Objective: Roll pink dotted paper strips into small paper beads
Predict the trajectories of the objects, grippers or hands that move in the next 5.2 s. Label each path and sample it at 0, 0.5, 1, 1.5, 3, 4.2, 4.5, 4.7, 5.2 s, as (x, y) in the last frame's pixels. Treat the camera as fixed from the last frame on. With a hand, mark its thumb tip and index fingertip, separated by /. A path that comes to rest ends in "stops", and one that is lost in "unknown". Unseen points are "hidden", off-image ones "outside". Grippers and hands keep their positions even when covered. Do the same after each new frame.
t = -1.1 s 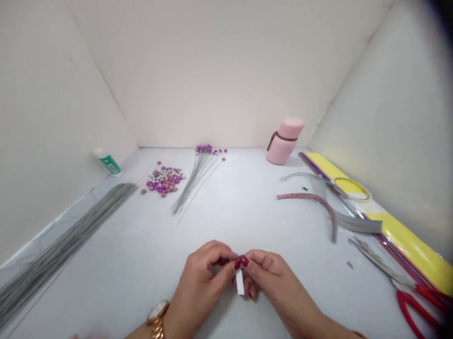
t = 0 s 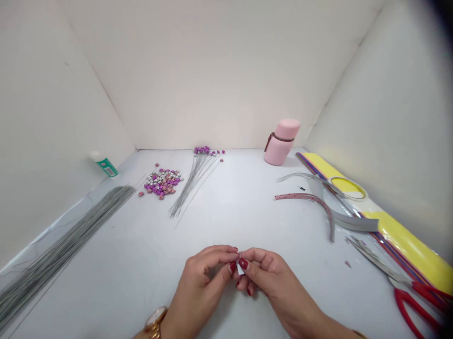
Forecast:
short pink dotted paper strip: (239, 267) (236, 263) (235, 265) (235, 262) (233, 261) (235, 261) (236, 262) stops
left hand: (230, 265)/(242, 260) (236, 258)/(239, 261) (236, 257)/(238, 260) (236, 258)/(242, 264) (231, 253)/(236, 269) (232, 254)/(239, 266) (234, 259)/(241, 265) (234, 261)/(241, 269) (235, 258)/(240, 273)
right hand: (238, 257)/(234, 266) (234, 263)/(234, 278) (234, 268)/(233, 281) (235, 262)/(235, 279) (239, 266)/(239, 270) (237, 260)/(239, 257) (239, 259)/(239, 256) (238, 263)/(238, 256) (238, 262)/(235, 258)

